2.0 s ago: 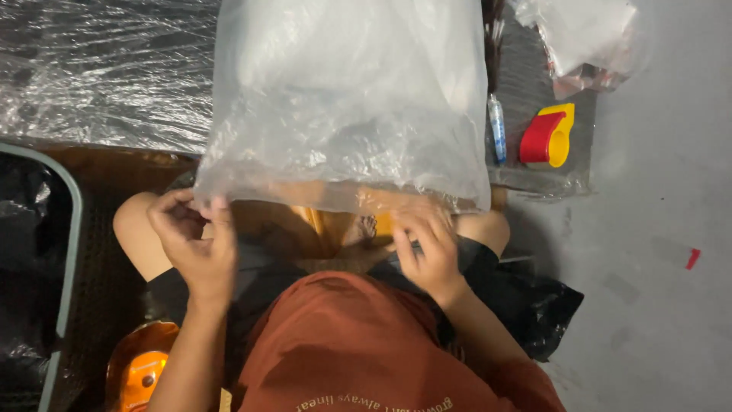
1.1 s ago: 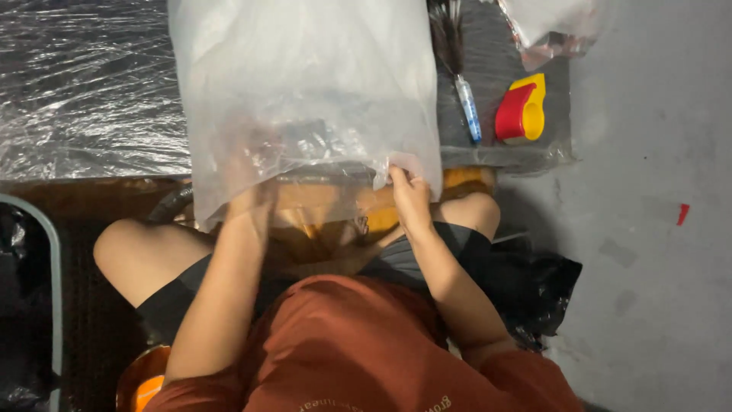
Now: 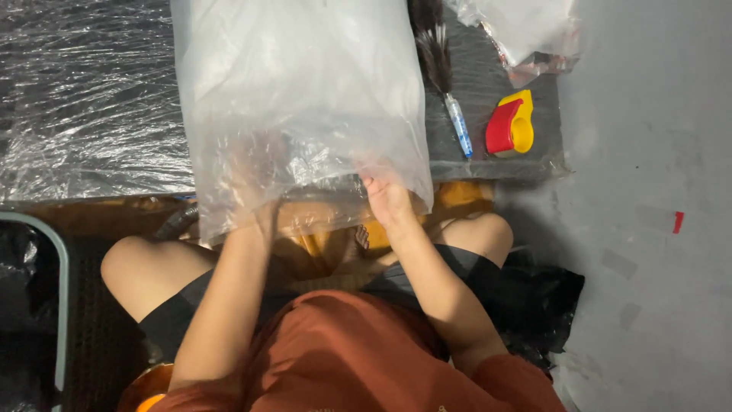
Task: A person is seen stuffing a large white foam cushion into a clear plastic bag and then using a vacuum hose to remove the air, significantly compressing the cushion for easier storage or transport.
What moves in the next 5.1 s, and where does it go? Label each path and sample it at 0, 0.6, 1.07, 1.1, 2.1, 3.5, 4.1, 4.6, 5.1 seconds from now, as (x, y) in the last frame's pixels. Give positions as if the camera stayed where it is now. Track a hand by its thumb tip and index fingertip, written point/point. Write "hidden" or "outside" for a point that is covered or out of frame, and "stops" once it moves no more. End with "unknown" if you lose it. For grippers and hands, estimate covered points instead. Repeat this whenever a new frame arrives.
clear plastic bag with white cushion: (304, 109) (296, 114) (289, 108) (289, 107) (287, 112) (295, 116) (283, 101) (280, 100) (288, 110)
left hand: (261, 145)/(260, 144) (365, 160)/(355, 166) (367, 154)/(348, 150) (369, 156)/(349, 153) (357, 154)/(357, 156) (373, 157)/(366, 150) (375, 177)/(362, 163) (367, 162)/(348, 153) (382, 161)/(367, 155)
right hand: (372, 164)/(378, 159) (379, 164)/(383, 157) (407, 164)/(403, 152) (405, 164)/(402, 155) (374, 162)/(380, 153) (397, 150)/(396, 140) (392, 158)/(408, 147) (390, 159)/(403, 148) (388, 164)/(391, 155)

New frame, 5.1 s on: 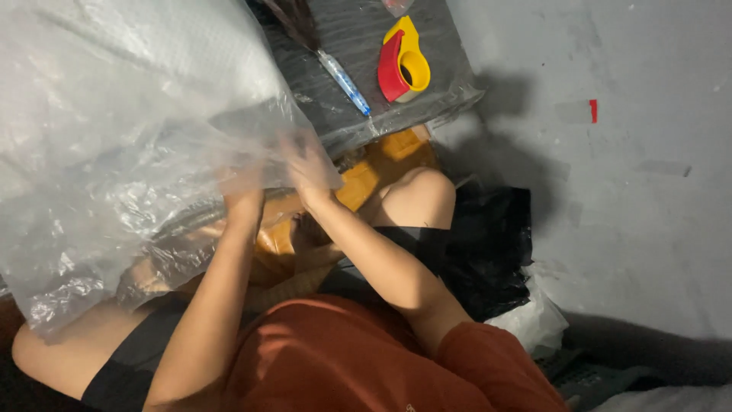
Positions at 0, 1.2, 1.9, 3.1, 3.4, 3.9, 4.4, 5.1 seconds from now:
clear plastic bag with white cushion: (143, 132) (145, 154) (159, 159) (151, 160) (151, 164) (149, 159) (148, 156) (140, 149)
vacuum hose with gray nozzle: (194, 221) hidden (322, 220) (309, 227) (307, 228) (307, 226) (305, 224) (310, 220)
left hand: (273, 152)/(259, 149) (258, 156)/(244, 156) (248, 148)/(237, 149) (248, 158)/(238, 158) (253, 159)/(244, 158) (262, 163)/(253, 161) (283, 140)/(272, 137) (286, 137)/(278, 129)
right hand: (293, 148)/(295, 136) (349, 164)/(362, 151) (339, 253)/(342, 235) (330, 188)/(342, 188) (319, 190)/(340, 155) (314, 177)/(337, 152) stops

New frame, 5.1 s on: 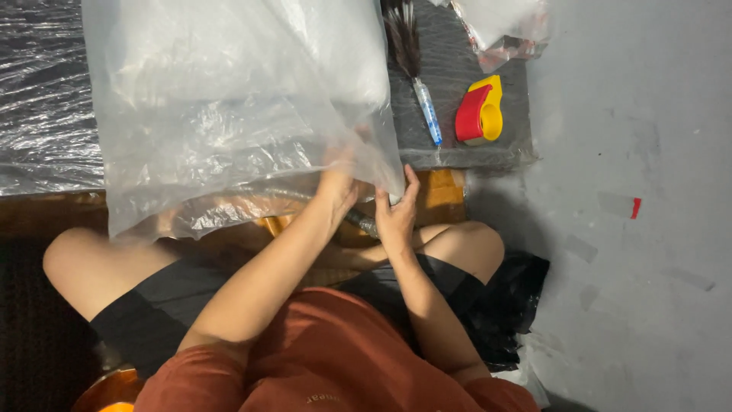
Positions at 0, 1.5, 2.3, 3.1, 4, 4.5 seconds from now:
clear plastic bag with white cushion: (240, 105) (242, 98) (243, 92) (241, 83) (241, 81) (249, 74)
vacuum hose with gray nozzle: (359, 219) (358, 207) (356, 206) (347, 203) (343, 192) (350, 196)
left hand: (365, 138)/(356, 130) (371, 133)/(359, 132) (351, 154)/(324, 140) (339, 166)/(315, 130) (329, 169)/(315, 140) (367, 142)/(359, 123)
right hand: (379, 185)/(409, 165) (373, 162)/(385, 165) (368, 170)/(379, 175) (363, 156)/(383, 153) (396, 175)/(391, 163) (363, 94)/(383, 105)

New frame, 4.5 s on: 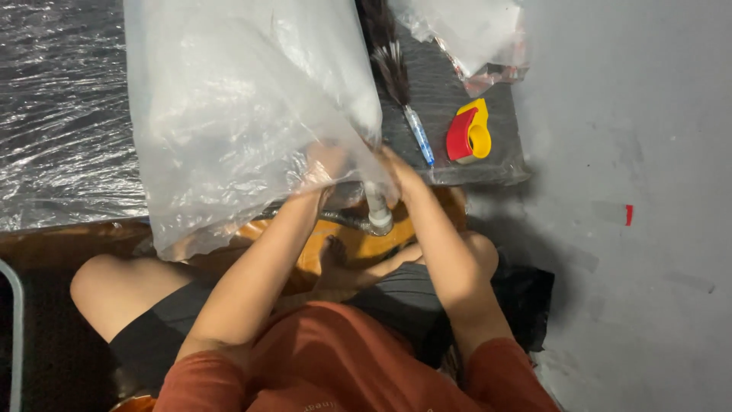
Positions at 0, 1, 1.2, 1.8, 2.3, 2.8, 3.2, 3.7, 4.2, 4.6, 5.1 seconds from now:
clear plastic bag with white cushion: (254, 114) (265, 127) (266, 124) (261, 128) (254, 133) (261, 135) (254, 135) (257, 130) (250, 130) (262, 127) (262, 119)
vacuum hose with gray nozzle: (349, 220) (338, 228) (333, 227) (346, 232) (342, 233) (339, 233) (344, 236) (337, 247) (340, 242) (340, 239) (342, 252)
left hand: (365, 169)/(357, 152) (295, 186)/(280, 174) (269, 180)/(252, 167) (235, 143)/(221, 140) (261, 209)/(246, 189) (259, 283)/(253, 261) (309, 221)/(319, 199) (313, 225)/(315, 225) (256, 228)/(226, 210) (223, 184)/(174, 179) (239, 208)/(236, 202)
right hand: (353, 127)/(375, 135) (353, 165)/(351, 155) (365, 165)/(362, 158) (347, 174)/(348, 160) (341, 176)/(344, 164) (336, 178)/(341, 163) (339, 169)/(341, 159) (313, 179)/(331, 170) (315, 188)/(331, 176) (314, 182)/(331, 174) (309, 205)/(325, 187)

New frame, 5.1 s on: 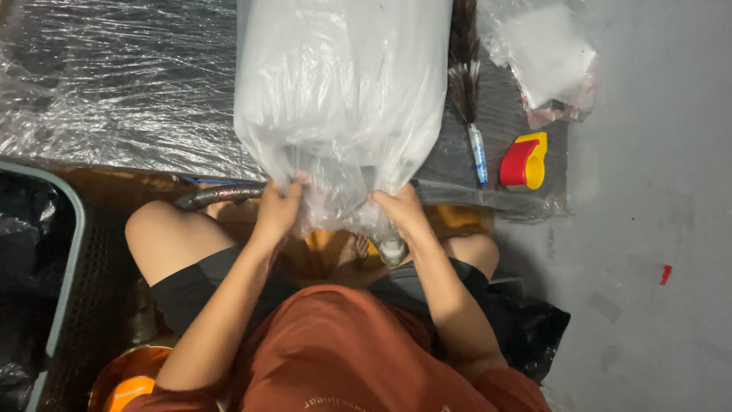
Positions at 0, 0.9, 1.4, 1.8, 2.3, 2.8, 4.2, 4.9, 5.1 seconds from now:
clear plastic bag with white cushion: (341, 103) (344, 94) (345, 80) (348, 78) (348, 71) (344, 76) (346, 72) (356, 69) (339, 76)
vacuum hose with gray nozzle: (387, 246) (270, 195) (278, 196) (274, 197) (276, 203) (275, 201) (249, 196) (291, 221) (295, 228)
left hand: (301, 184)/(295, 177) (338, 201)/(332, 196) (354, 201)/(338, 190) (347, 206)/(329, 193) (350, 224)/(334, 211) (343, 229)/(318, 214) (324, 179)/(315, 180) (131, 307)/(126, 304) outside
right hand: (367, 194)/(381, 180) (356, 184)/(375, 179) (348, 195)/(371, 183) (338, 200)/(359, 185) (326, 202)/(347, 180) (304, 204)/(324, 187) (318, 202)/(335, 185) (344, 200)/(347, 205) (346, 194)/(349, 203)

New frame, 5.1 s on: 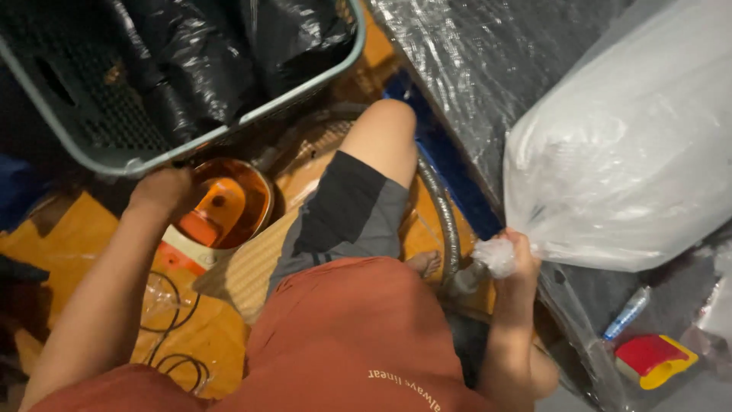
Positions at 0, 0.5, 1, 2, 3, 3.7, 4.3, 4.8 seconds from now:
clear plastic bag with white cushion: (623, 154) (607, 161) (639, 167) (665, 141) (661, 133) (654, 136) stops
vacuum hose with gray nozzle: (444, 212) (441, 221) (456, 217) (479, 290) stops
left hand: (216, 191)/(199, 182) (213, 263)/(185, 251) (219, 260)/(195, 265) (653, 195)/(695, 124) (639, 194)/(667, 133) (629, 193)/(654, 136) (625, 193)/(649, 138) (622, 193)/(646, 139)
right hand: (509, 231)/(505, 239) (518, 228)/(516, 230) (514, 224)/(518, 224) (499, 233)/(501, 229) (489, 231)/(487, 230) (491, 230)/(487, 230) (491, 231)/(487, 234) (494, 230)/(491, 227)

